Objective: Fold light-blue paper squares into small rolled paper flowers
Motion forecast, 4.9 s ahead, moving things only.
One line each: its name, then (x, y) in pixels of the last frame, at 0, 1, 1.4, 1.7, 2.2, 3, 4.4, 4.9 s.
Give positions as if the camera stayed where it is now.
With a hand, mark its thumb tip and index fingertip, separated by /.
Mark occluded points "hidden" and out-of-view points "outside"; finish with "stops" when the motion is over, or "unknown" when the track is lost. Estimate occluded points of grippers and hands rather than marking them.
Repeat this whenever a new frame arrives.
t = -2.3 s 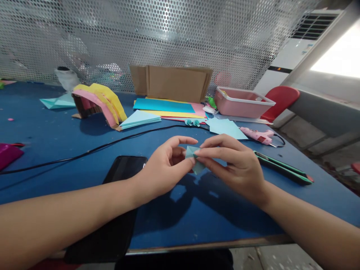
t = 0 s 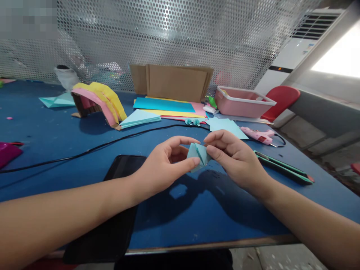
left hand: (203, 159)/(199, 147) (200, 152)/(194, 144) (200, 152)/(195, 146) (200, 153)/(195, 146) (202, 157)/(196, 146) (201, 155)/(197, 150) (201, 154)/(195, 143) (202, 158)/(195, 145)
right hand: (204, 148)/(207, 146) (208, 148)/(206, 154) (200, 154)/(203, 160) (198, 157)/(205, 162) (198, 154)/(204, 161) (199, 158)/(203, 162) (199, 163)/(199, 157) (204, 154)/(201, 158)

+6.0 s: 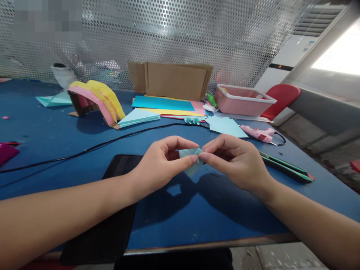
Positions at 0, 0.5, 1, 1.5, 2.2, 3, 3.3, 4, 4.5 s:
folded light-blue paper: (191, 160) (192, 162) (190, 156) (201, 155) (203, 147) (198, 156) (197, 154) (197, 149) (197, 150)
left hand: (203, 157)/(198, 150) (201, 159)/(200, 148) (199, 151)/(198, 143) (204, 153)/(199, 149) (209, 148)/(198, 142) (207, 154)/(193, 147) (207, 150)/(195, 146) (204, 150)/(200, 139) (206, 154)/(199, 145)
right hand: (200, 155)/(207, 159) (202, 158)/(208, 147) (210, 144)/(210, 137) (203, 144)/(203, 150) (212, 142)/(209, 135) (203, 168)/(205, 145) (204, 163)/(205, 145) (205, 149)/(206, 148) (204, 150)/(206, 153)

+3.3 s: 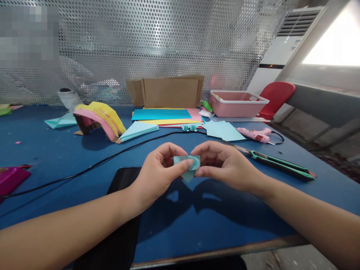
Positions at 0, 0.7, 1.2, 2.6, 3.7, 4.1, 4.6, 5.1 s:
left hand: (196, 162)/(185, 159) (194, 162)/(191, 152) (196, 165)/(191, 156) (199, 170)/(193, 158) (195, 162)/(190, 149) (194, 158)/(192, 150) (189, 153)/(185, 151) (195, 163)/(185, 154)
right hand: (194, 174)/(194, 158) (193, 162)/(196, 160) (193, 162)/(197, 164) (192, 165)/(199, 169) (198, 160)/(187, 156) (200, 158)/(195, 162) (200, 160)/(195, 164) (201, 161)/(197, 164)

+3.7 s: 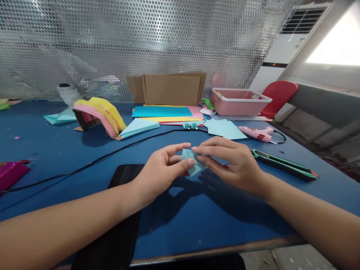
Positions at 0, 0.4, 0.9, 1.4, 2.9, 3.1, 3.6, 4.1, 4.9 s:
left hand: (197, 159)/(192, 146) (196, 154)/(194, 147) (192, 150)/(187, 147) (197, 159)/(187, 151) (200, 165)/(190, 154) (196, 162)/(188, 151) (203, 171)/(197, 156) (197, 160)/(197, 149) (200, 165)/(196, 165)
right hand: (201, 157)/(189, 152) (203, 155)/(197, 159) (203, 157)/(198, 161) (203, 158)/(199, 161) (205, 160)/(208, 165) (207, 148)/(208, 153) (201, 162)/(203, 169) (205, 161)/(195, 164) (198, 161)/(199, 162)

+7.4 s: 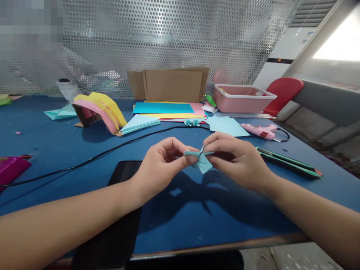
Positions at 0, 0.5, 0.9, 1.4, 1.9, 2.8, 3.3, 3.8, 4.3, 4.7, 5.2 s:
folded light-blue paper: (201, 160) (197, 165) (199, 147) (202, 148) (201, 149) (200, 149) (189, 155) (197, 158) (197, 162) (198, 163) (197, 159)
left hand: (201, 157)/(188, 157) (200, 153)/(188, 146) (197, 152)/(183, 141) (199, 157)/(190, 146) (198, 156)/(195, 144) (206, 172)/(192, 153) (200, 163)/(190, 162) (202, 158)/(200, 162) (201, 153)/(197, 166) (199, 160)/(196, 170) (194, 154)/(191, 163)
right hand: (203, 158)/(203, 162) (207, 165)/(195, 164) (202, 152)/(204, 152) (200, 155)/(212, 153) (202, 157)/(203, 138) (204, 147)/(211, 130) (200, 156)/(204, 159) (207, 156)/(196, 160) (210, 161)/(196, 164) (202, 160)/(205, 164) (202, 155)/(204, 159)

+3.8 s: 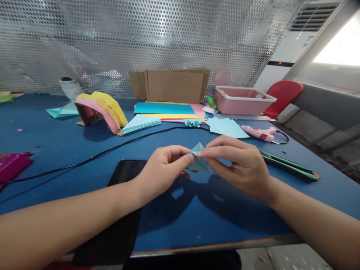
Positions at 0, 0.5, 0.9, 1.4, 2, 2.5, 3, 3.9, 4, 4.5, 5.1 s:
folded light-blue paper: (199, 157) (198, 161) (199, 163) (198, 159) (199, 169) (192, 156) (194, 152) (195, 154) (196, 158) (194, 160) (194, 160)
left hand: (203, 158)/(201, 162) (202, 154)/(198, 165) (200, 160)/(196, 170) (195, 154)/(192, 163) (197, 162)/(194, 172) (204, 164)/(192, 161) (203, 163)/(193, 144) (194, 149)/(193, 142) (195, 151)/(195, 145) (196, 152)/(191, 147) (198, 154)/(194, 147)
right hand: (208, 156)/(197, 160) (210, 161)/(197, 163) (203, 160)/(206, 164) (203, 156)/(205, 159) (200, 164)/(196, 152) (202, 157)/(202, 148) (199, 163)/(200, 149) (202, 158)/(202, 145) (203, 163)/(200, 145) (201, 168)/(194, 170) (198, 167)/(203, 162)

